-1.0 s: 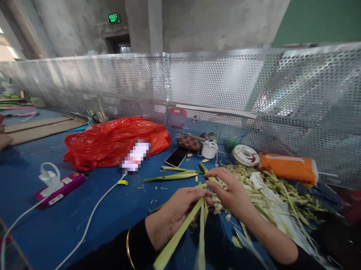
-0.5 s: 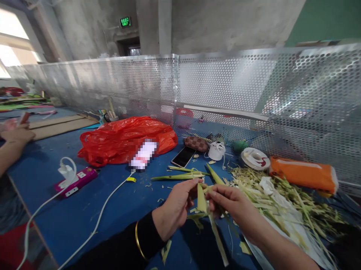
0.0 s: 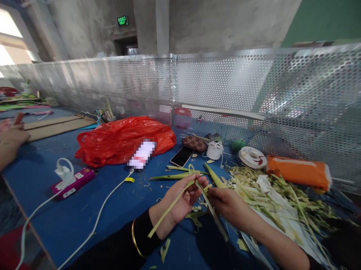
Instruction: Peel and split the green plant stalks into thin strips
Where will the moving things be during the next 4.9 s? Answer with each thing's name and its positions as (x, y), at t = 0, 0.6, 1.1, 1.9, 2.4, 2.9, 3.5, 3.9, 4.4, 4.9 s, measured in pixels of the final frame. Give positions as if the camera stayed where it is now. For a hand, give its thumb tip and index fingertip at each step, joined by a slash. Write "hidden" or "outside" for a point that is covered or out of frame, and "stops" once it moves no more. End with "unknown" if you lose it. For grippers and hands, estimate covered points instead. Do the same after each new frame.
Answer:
split pale green plant stalk: (197, 184) (198, 188) (200, 188) (198, 194) (205, 189) (206, 191) (205, 192) (200, 198) (198, 191) (198, 188)
left hand: (196, 177)/(199, 175) (201, 178)/(204, 181) (204, 182)/(206, 183) (200, 180)/(202, 183) (215, 203)/(223, 206) (218, 195)/(222, 202) (217, 193)/(219, 201) (205, 182)/(210, 184) (198, 176)/(203, 173) (200, 178)/(203, 179)
right hand: (209, 197)/(209, 206) (213, 185)/(212, 191) (212, 188)/(209, 193) (203, 208)/(195, 202) (210, 190)/(210, 197) (220, 181)/(212, 174) (213, 197)/(209, 188) (201, 213)/(196, 210) (203, 205)/(201, 202) (204, 203)/(206, 204)

